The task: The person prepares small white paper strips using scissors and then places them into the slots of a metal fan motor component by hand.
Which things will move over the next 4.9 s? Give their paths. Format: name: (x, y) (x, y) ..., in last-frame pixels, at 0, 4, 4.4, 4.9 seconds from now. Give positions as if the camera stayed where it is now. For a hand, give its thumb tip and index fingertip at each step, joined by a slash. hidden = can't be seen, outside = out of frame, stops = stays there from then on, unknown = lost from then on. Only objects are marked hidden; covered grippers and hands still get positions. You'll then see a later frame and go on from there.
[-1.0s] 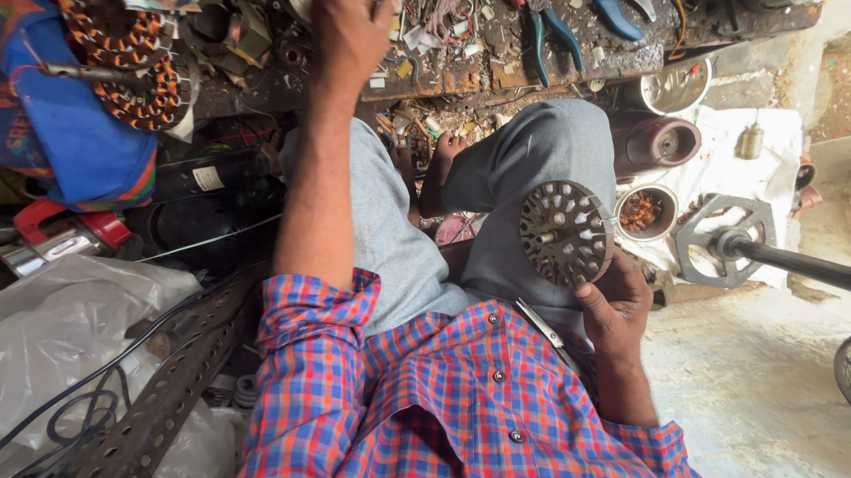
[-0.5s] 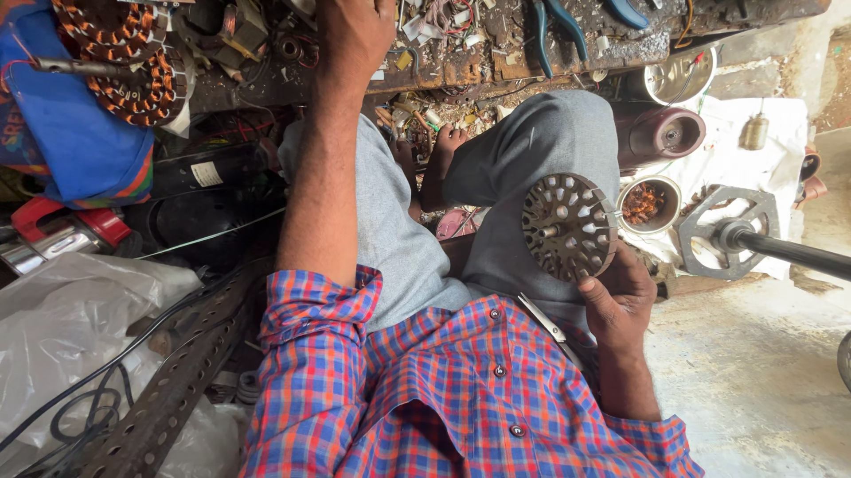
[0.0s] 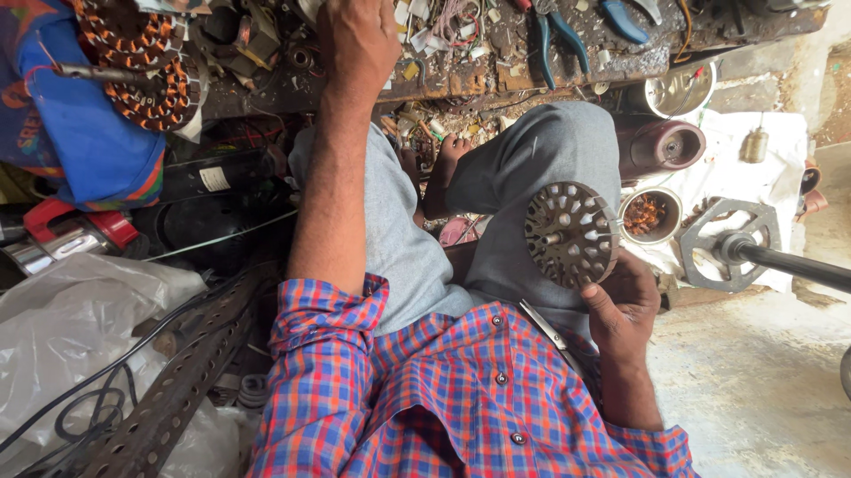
left hand: outside (385, 3)/outside (412, 36)/(406, 6) (391, 28)/(387, 16)
right hand: (585, 287)/(612, 247) (583, 302)/(604, 278) (580, 296)/(611, 264) (589, 314)/(613, 285)

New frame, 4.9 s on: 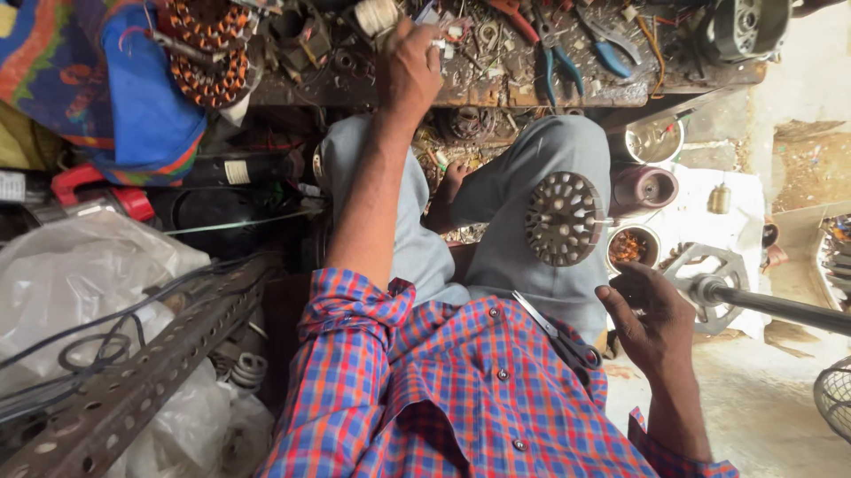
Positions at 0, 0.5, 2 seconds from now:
left hand: (435, 42)/(434, 32) (414, 39)/(418, 18) (424, 2)/(416, 19)
right hand: (600, 289)/(621, 265) (609, 306)/(625, 286) (596, 300)/(593, 295)

